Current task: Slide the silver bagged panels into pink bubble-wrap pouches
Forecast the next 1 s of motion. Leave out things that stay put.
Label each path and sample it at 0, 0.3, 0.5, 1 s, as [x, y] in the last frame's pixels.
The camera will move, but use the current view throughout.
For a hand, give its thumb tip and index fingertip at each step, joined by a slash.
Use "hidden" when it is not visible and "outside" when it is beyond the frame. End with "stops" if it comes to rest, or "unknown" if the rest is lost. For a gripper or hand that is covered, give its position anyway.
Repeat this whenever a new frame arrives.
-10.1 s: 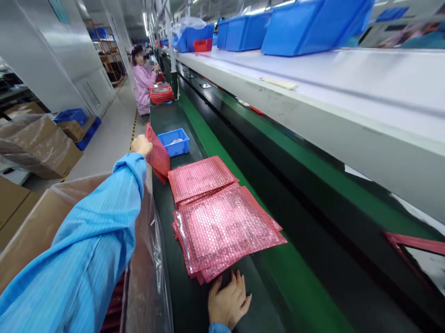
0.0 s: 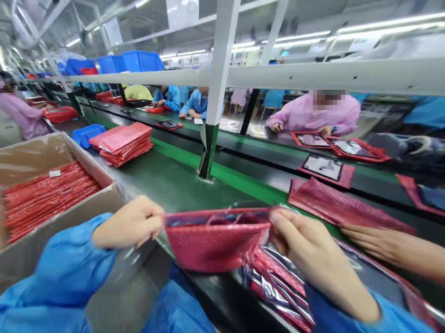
pink bubble-wrap pouch: [217, 242] [187, 175] [170, 177] [185, 186]
silver bagged panel: [365, 273] [365, 273] [365, 273] [352, 267]
left hand: [171, 207]/[153, 228] [145, 152]/[148, 165] [143, 181]/[144, 182] unknown
right hand: [268, 204]/[280, 241] [215, 160]/[209, 174] [199, 193]/[202, 201] [427, 300]/[415, 311]

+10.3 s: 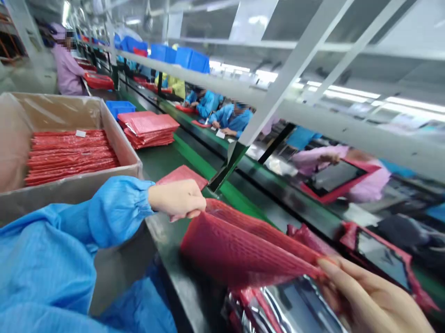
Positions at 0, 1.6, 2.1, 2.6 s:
pink bubble-wrap pouch: [249, 248] [186, 183] [180, 183] hidden
pink bubble-wrap pouch: hidden [320, 240] [233, 240] [183, 184]
left hand: [199, 208]/[190, 216] [179, 205]/[169, 202] [218, 232]/[210, 217] [187, 176]/[179, 174]
right hand: [290, 239]/[295, 266] [350, 253]/[346, 260] unknown

